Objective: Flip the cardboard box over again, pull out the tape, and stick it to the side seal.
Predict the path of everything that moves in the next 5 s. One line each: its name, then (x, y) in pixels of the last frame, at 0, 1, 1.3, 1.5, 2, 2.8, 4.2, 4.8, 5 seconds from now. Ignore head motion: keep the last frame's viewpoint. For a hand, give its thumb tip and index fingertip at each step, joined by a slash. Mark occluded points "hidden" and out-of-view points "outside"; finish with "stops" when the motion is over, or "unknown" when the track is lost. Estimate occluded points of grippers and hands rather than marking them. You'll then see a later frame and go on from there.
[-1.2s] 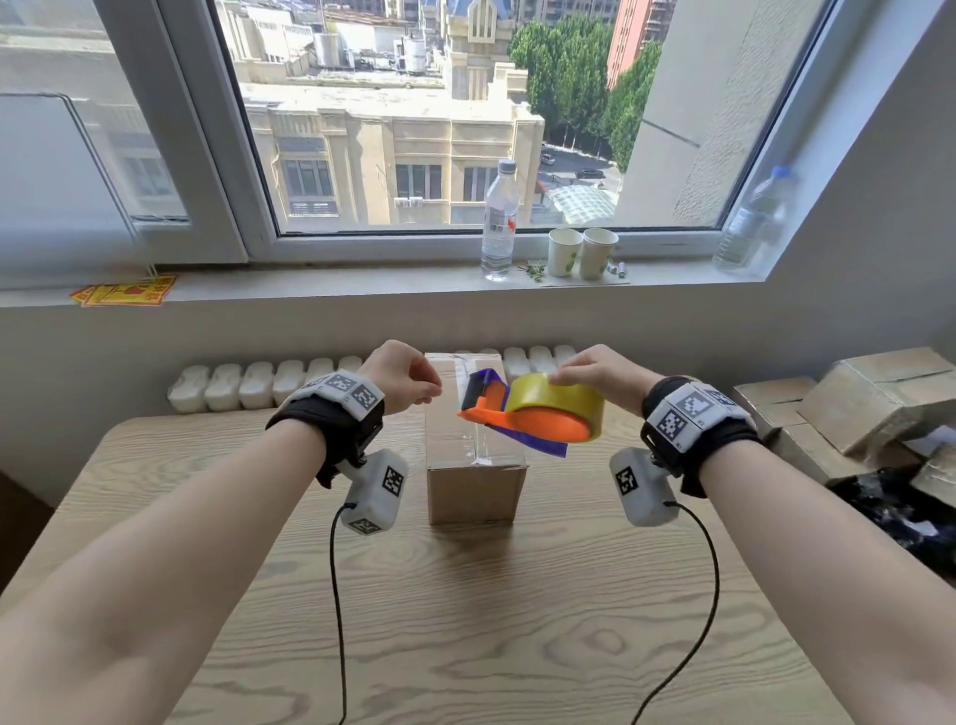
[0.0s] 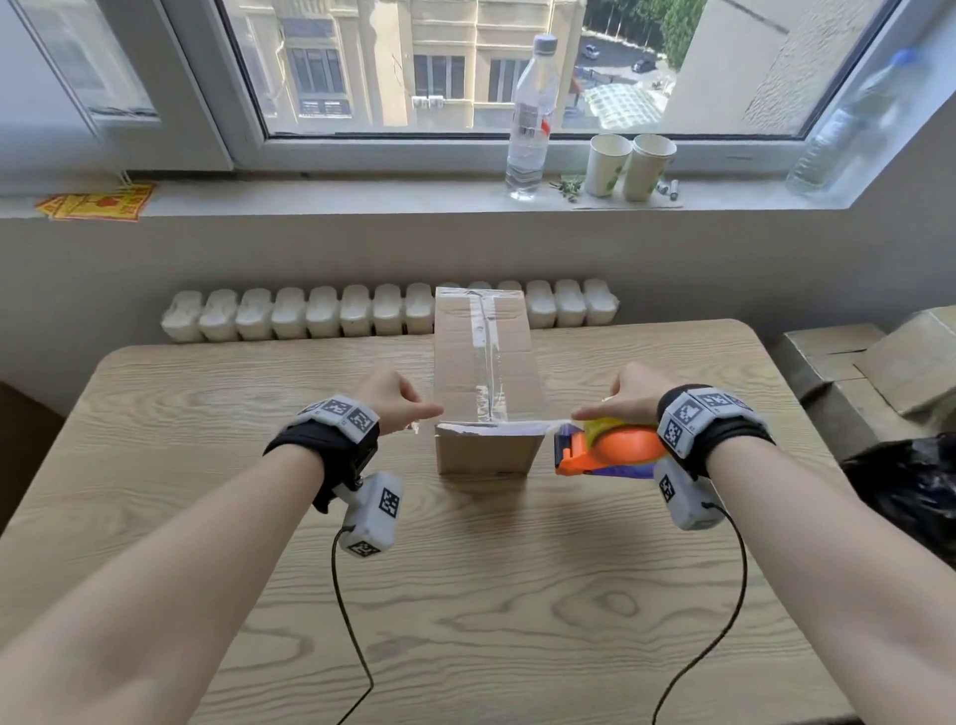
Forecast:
orange and purple tape dispenser with yellowish tape roll: (612, 447) (614, 448) (625, 451) (630, 450) (644, 447) (707, 440) (677, 379) (617, 444) (608, 455)
left hand: (445, 406)/(420, 423) (482, 429)/(494, 385) (514, 443)/(517, 399) (532, 459)/(532, 408) (558, 463)/(550, 405) (555, 463)/(554, 407) (550, 474)/(548, 398) (479, 459)/(453, 400) (475, 457)/(449, 402)
right hand: (569, 413)/(618, 418) (567, 417)/(622, 416) (576, 410)/(627, 417) (576, 410)/(626, 420) (601, 403)/(628, 429) (658, 399)/(701, 418) (638, 338)/(681, 365) (589, 458)/(606, 460) (581, 488)/(614, 494)

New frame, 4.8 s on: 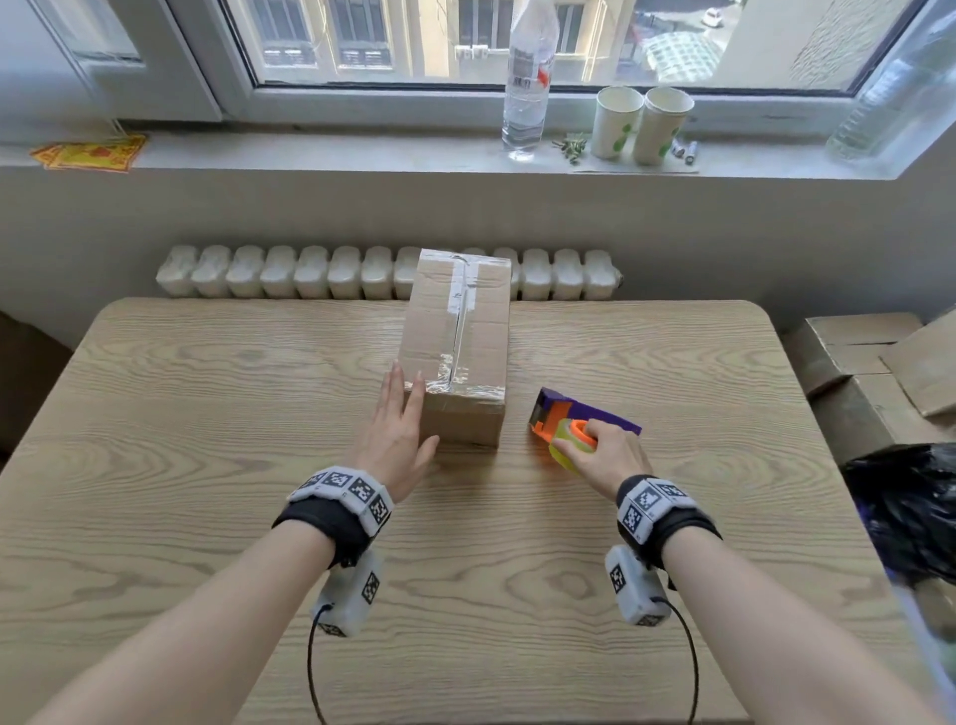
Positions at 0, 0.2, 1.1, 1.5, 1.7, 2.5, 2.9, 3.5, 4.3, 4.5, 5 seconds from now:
cardboard box: (457, 345) (457, 345) (453, 353) (451, 350) (450, 349) (451, 348) (451, 345) (449, 345) (447, 340) (421, 345) (411, 361)
orange and purple tape dispenser with yellowish tape roll: (575, 428) (566, 437) (515, 471) stops
left hand: (436, 431)/(414, 370) (432, 429)/(410, 372) (407, 423)/(395, 373) (392, 398)/(399, 378) (412, 385)/(402, 383) (402, 393)/(392, 393) (405, 386)/(395, 390) (417, 386)/(391, 390) (403, 385)/(396, 389) (413, 421)/(395, 426) (396, 385)/(410, 344)
right hand: (553, 439)/(575, 441) (544, 468)/(575, 477) (505, 448)/(508, 395) (512, 410)/(507, 387) (490, 402)/(499, 397) (500, 407)/(500, 396) (507, 420)/(509, 410) (474, 415)/(490, 401) (450, 405)/(444, 361) (434, 402)/(446, 354) (421, 428)/(429, 365)

